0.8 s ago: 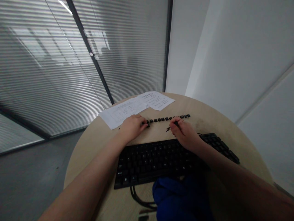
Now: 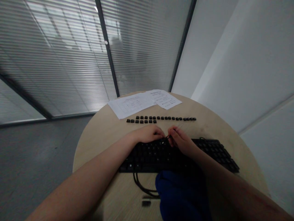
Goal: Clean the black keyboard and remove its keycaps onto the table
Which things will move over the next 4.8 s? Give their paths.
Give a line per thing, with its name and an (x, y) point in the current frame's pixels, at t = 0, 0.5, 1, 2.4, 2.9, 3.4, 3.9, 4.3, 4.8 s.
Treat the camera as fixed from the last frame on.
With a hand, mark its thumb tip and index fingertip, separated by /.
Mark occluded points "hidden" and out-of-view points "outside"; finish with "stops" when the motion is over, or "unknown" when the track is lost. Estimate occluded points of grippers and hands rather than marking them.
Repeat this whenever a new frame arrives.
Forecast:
black keycap puller: (169, 136) (166, 138) (167, 138) (172, 129) (176, 124) (177, 124) (177, 124) (172, 132) (170, 138)
black keycap: hidden hidden hidden (164, 133) (157, 114) (157, 120) stops
left hand: (163, 138)/(165, 142) (160, 140)/(164, 142) (162, 141)/(162, 142) (160, 134)/(160, 134) (157, 119)/(160, 116) (155, 122)/(157, 121) (157, 115)/(157, 115) (159, 134)/(158, 137) (162, 135)/(157, 139)
right hand: (169, 129)/(170, 136) (165, 132)/(166, 139) (162, 142)/(163, 144) (170, 128)/(168, 131) (175, 121)/(173, 125) (176, 120)/(175, 124) (177, 120)/(176, 125) (173, 126)/(173, 132) (168, 134)/(169, 139)

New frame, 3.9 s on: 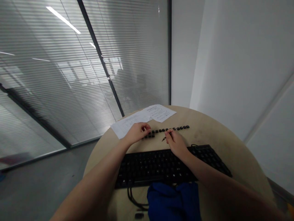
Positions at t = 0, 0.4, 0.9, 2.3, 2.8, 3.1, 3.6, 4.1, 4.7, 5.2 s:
black keycap puller: (167, 136) (163, 145) (162, 151) (163, 146) (165, 141) (167, 138) (166, 139) (167, 139) (165, 147) (165, 148)
black keycap: hidden hidden hidden (158, 149) (152, 143) (152, 132) (156, 134) stops
left hand: (149, 131)/(150, 131) (155, 148)/(154, 151) (157, 149)/(154, 153) (156, 146)/(157, 146) (152, 146)/(153, 145) (154, 135)/(155, 134) (157, 137)/(157, 136) (155, 138)/(154, 138) (160, 149)/(158, 153) (161, 150)/(159, 154)
right hand: (166, 133)/(166, 137) (162, 138)/(164, 145) (159, 147)/(162, 152) (163, 139)/(166, 144) (163, 139)/(165, 142) (168, 133)/(167, 137) (166, 134)/(165, 138) (167, 134)/(166, 138) (163, 139)/(166, 145) (161, 150)/(163, 153)

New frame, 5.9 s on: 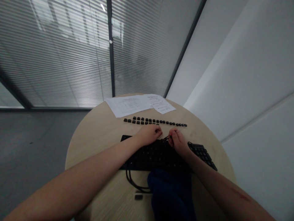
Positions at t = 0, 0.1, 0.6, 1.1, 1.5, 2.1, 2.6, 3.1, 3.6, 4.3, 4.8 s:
black keycap puller: (169, 137) (168, 135) (168, 134) (192, 127) (192, 126) (197, 126) (185, 128) (173, 139) (173, 139) (174, 137) (174, 133)
black keycap: (164, 140) (163, 138) (162, 136) (158, 124) (162, 122) stops
left hand: (161, 134)/(160, 135) (162, 135)/(163, 134) (160, 139)/(163, 136) (157, 127)/(158, 126) (161, 125)/(160, 124) (160, 126)/(159, 125) (157, 127)/(155, 128) (157, 138)/(155, 140) (158, 139)/(155, 141) (157, 138)/(154, 141) (156, 136)/(158, 134)
right hand: (170, 130)/(170, 135) (170, 129)/(170, 135) (169, 131)/(168, 135) (192, 125)/(189, 127) (191, 125)/(188, 126) (194, 124)/(190, 125) (186, 125)/(183, 129) (172, 133)/(171, 139) (169, 140)/(169, 144) (170, 135)/(171, 140) (178, 128)/(175, 133)

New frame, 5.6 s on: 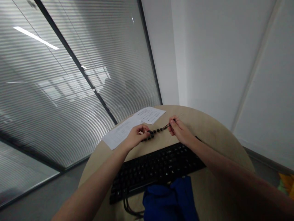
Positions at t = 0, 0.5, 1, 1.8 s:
black keycap puller: (169, 125) (175, 121) (175, 123) (163, 145)
black keycap: (148, 131) (156, 133) (155, 134) (152, 136)
left hand: (150, 134)/(149, 132) (156, 135)/(156, 135) (156, 136)/(156, 135) (156, 150)/(157, 152)
right hand: (169, 121)/(170, 124) (171, 122)/(172, 123) (171, 123)/(172, 124) (159, 141)/(165, 144)

